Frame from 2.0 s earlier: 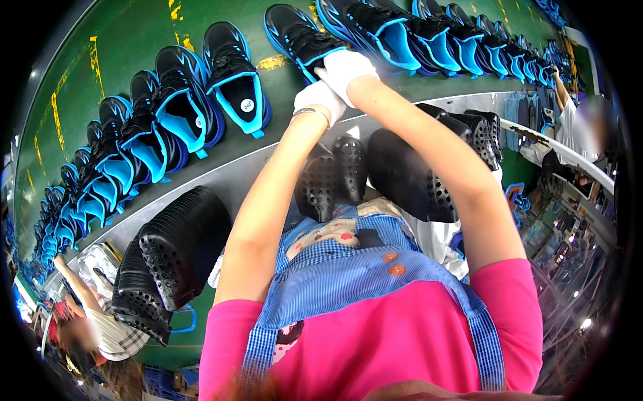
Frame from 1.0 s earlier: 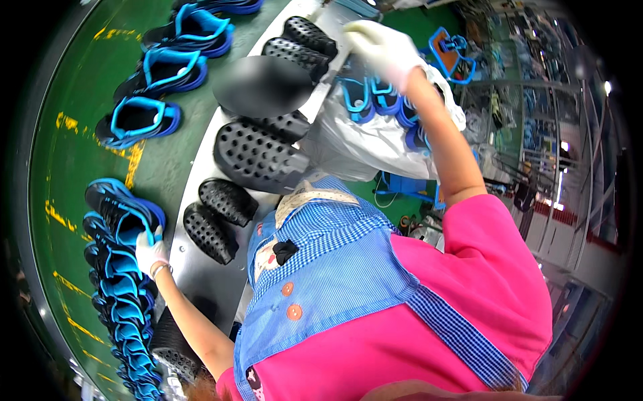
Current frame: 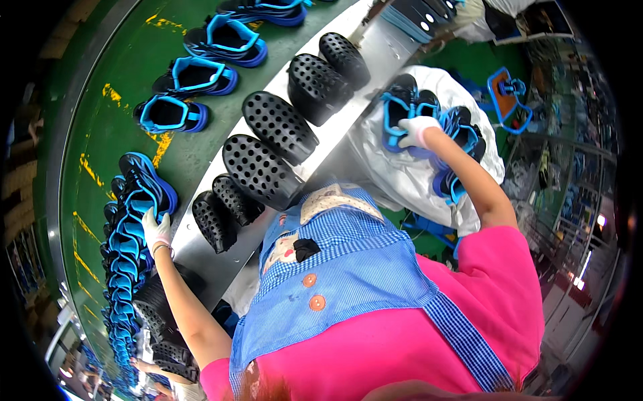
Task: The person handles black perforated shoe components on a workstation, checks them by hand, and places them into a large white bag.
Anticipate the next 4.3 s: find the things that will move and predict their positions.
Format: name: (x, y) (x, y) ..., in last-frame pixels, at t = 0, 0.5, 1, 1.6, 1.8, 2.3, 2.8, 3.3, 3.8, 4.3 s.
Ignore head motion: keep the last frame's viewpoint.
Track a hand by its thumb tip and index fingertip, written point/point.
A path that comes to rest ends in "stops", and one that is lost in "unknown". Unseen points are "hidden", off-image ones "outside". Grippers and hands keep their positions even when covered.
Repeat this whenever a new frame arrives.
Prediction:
black and blue sneaker: (398, 112) (340, 102) (132, 177) (156, 163) (160, 164) (152, 174) (152, 174) (152, 174) (146, 174) (155, 163)
black and blue sneaker: (426, 112) outside (157, 152) (166, 120) (165, 124) (163, 132) stops
black perforated shoe insert: hidden hidden hidden hidden (211, 216) (218, 211) (194, 237) (167, 199) (165, 171) hidden
left hand: (165, 214)/(150, 207) (168, 202)/(160, 203) (169, 198)/(169, 198) (177, 181)/(175, 187) (169, 196)/(156, 193) (220, 218)/(222, 217) (188, 235)/(188, 218) (162, 198)/(166, 185) (197, 179)/(182, 169) (209, 162)/(209, 164)
right hand: (402, 147)/(401, 128) (527, 55)/(479, 17) (171, 186)/(164, 169) (195, 175)/(186, 156) (196, 153)/(187, 144) (251, 232)/(241, 214) (221, 240)/(211, 218) (184, 209)/(199, 182) (168, 166)/(176, 152) (172, 162)/(181, 153)

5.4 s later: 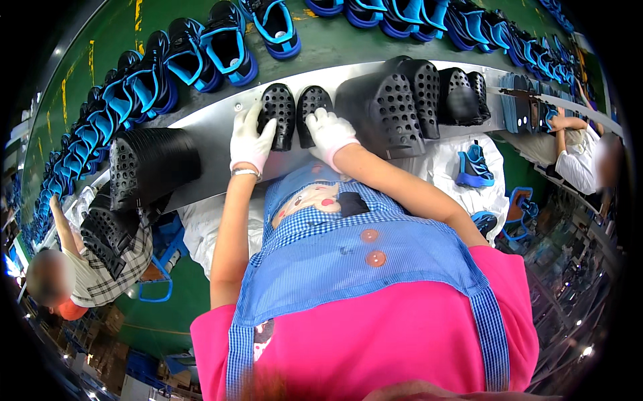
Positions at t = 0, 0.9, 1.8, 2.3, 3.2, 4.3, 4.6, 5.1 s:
black and blue sneaker: (273, 26) (273, 26) (272, 34) (273, 33) (266, 17) (248, 34) stops
black perforated shoe insert: (314, 110) (278, 61) (294, 35) (306, 33) hidden hidden hidden hidden
black perforated shoe insert: hidden hidden hidden hidden (308, 120) (311, 106) (301, 105) (302, 37)
left hand: (273, 121)/(259, 103) (265, 57)/(288, 50) (266, 4)/(276, 4) (261, 8)/outside (310, 47)/(307, 47) (302, 126)/(294, 125) (278, 91)/(311, 88) (287, 18)/(293, 17)
right hand: (314, 146)/(315, 124) (289, 89)/(320, 78) (299, 23)/(330, 35) (317, 11)/(334, 30) (287, 33)/(284, 32) (325, 143)/(327, 122) (332, 148)/(330, 116) (320, 50)/(336, 50)

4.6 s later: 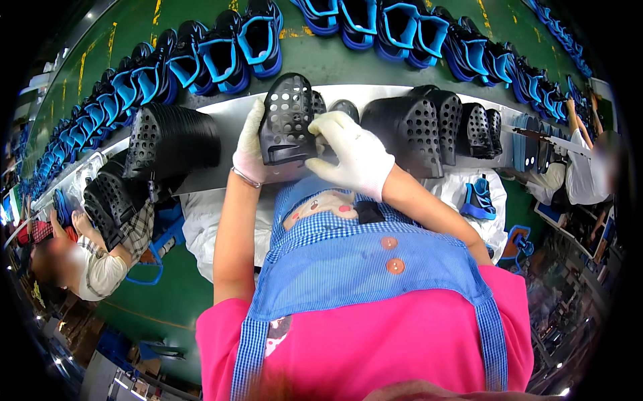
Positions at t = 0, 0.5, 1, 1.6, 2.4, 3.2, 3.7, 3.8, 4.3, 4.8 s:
black and blue sneaker: (320, 15) (320, 15) outside (306, 3) (290, 32) stops
black perforated shoe insert: (288, 118) (301, 48) (323, 1) hidden hidden hidden hidden hidden hidden hidden
black perforated shoe insert: hidden hidden (350, 126) (350, 126) (360, 125) (359, 113) (347, 98) (343, 90) (346, 44) (359, 31)
left hand: (267, 102)/(302, 101) (288, 28)/(296, 27) (330, 34)/(326, 18) (334, 33)/(330, 36) (314, 88)/(307, 67) (320, 129)/(304, 114) (325, 81)/(338, 88) (332, 71)/(355, 79) (346, 34)/(355, 34) (349, 48)/(342, 35)
right hand: (312, 165)/(316, 132) (312, 64)/(332, 65) (336, 4)/(351, 7) (316, 12)/(317, 13) (352, 156)/(360, 137) (352, 144)/(358, 123) (357, 141)/(363, 98) (358, 131)/(363, 86) (356, 61)/(381, 63) (367, 28)/(387, 40)

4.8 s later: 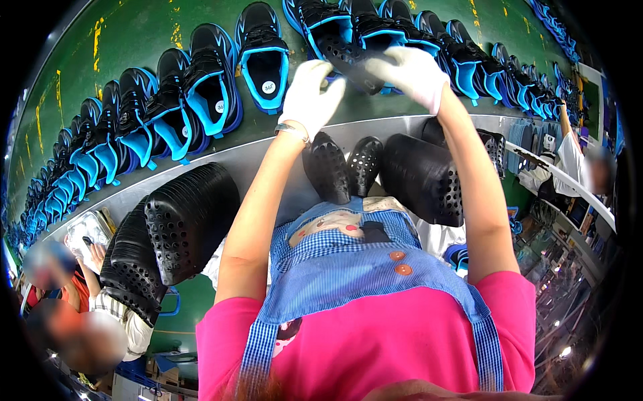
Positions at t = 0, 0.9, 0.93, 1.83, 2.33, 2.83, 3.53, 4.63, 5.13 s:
black and blue sneaker: (320, 28) (314, 41) (318, 42) (297, 57) stops
black and blue sneaker: (374, 32) (374, 32) (374, 32) (374, 32) (374, 32) (374, 32) (350, 39) (342, 58) (342, 58)
black perforated shoe insert: hidden (332, 162) (332, 162) (342, 165) (351, 160) (366, 105) hidden hidden hidden
black perforated shoe insert: (365, 165) (365, 165) (365, 165) (365, 165) (365, 165) (365, 165) (365, 165) (386, 153) (398, 158)
left hand: (341, 83)/(329, 63) (341, 71)/(331, 66) (340, 71)/(329, 66) (311, 151)/(302, 140) (349, 142)/(370, 139) (371, 82)/(352, 71) (370, 89)/(358, 84) (362, 112)/(355, 91) (376, 144)/(376, 139)
right hand: (367, 67)/(386, 70) (309, 34)/(314, 36) (310, 35)/(316, 37) (361, 206)/(362, 172) (385, 208)/(384, 165) (384, 138)/(398, 131) (344, 50)/(354, 53) (380, 186)/(386, 159) (413, 199)/(420, 173)

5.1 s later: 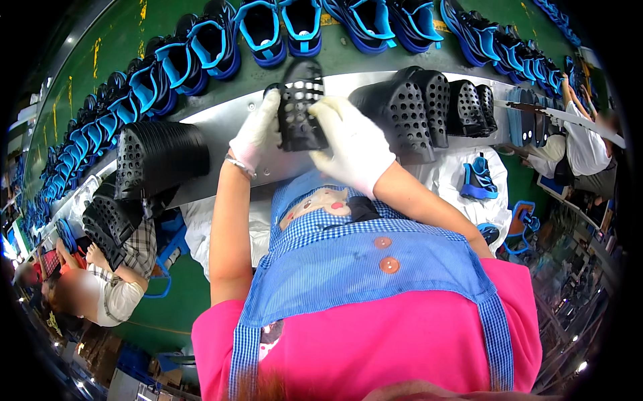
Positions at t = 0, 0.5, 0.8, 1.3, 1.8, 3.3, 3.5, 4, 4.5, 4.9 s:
black and blue sneaker: (301, 25) (301, 25) (301, 25) (297, 12) (305, 17) (303, 26) (298, 31) (282, 28) stops
black perforated shoe insert: (302, 104) (291, 75) (296, 48) (301, 21) hidden hidden hidden hidden hidden hidden
black perforated shoe insert: (294, 112) (294, 112) (294, 112) (294, 112) (294, 112) (294, 112) (294, 112) (313, 108) (319, 90) (346, 54)
left hand: (274, 93)/(290, 94) (290, 78)/(304, 72) (297, 51)/(311, 54) (323, 55)/(317, 49) (326, 59)/(324, 59) (315, 59)/(314, 60) (312, 57)/(308, 58) (291, 88)/(281, 76) (301, 72)/(322, 72) (340, 33)/(342, 34)
right hand: (320, 147)/(318, 111) (309, 105)/(328, 91) (311, 75)/(341, 76) (309, 25)/(329, 29) (298, 27)/(303, 30) (289, 26)/(296, 25) (293, 36)/(303, 37) (325, 141)/(325, 113) (339, 126)/(342, 92) (352, 83)/(375, 78)

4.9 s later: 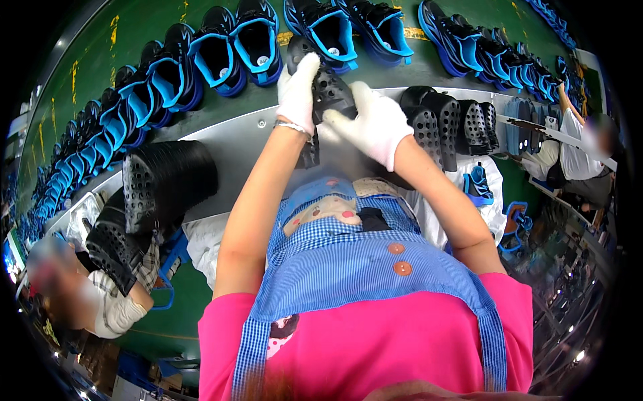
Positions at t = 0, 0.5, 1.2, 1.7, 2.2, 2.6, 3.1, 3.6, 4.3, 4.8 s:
black and blue sneaker: (323, 32) (323, 32) (308, 36) (323, 42) (297, 64) stops
black perforated shoe insert: (321, 82) (351, 47) hidden hidden hidden hidden hidden hidden hidden hidden
stack of black perforated inserts: (161, 185) (161, 185) (161, 185) (161, 185) (161, 185) (161, 185) (161, 185) (161, 174) (326, 116) (335, 118)
left hand: (315, 55)/(318, 53) (344, 78)/(340, 60) (345, 73)/(340, 72) (332, 73)/(331, 63) (267, 136)/(262, 118) (142, 227)/(133, 207) (124, 209)/(117, 190) (138, 184)/(149, 173) (325, 129)/(306, 105) (334, 132)/(307, 114)
right hand: (328, 115)/(355, 104) (363, 53)/(378, 53) (313, 37)/(323, 40) (329, 106)/(334, 101) (357, 179)/(356, 167) (351, 185)/(348, 172) (334, 186)/(328, 173) (186, 188)/(185, 150) (335, 139)/(348, 100) (345, 132)/(357, 106)

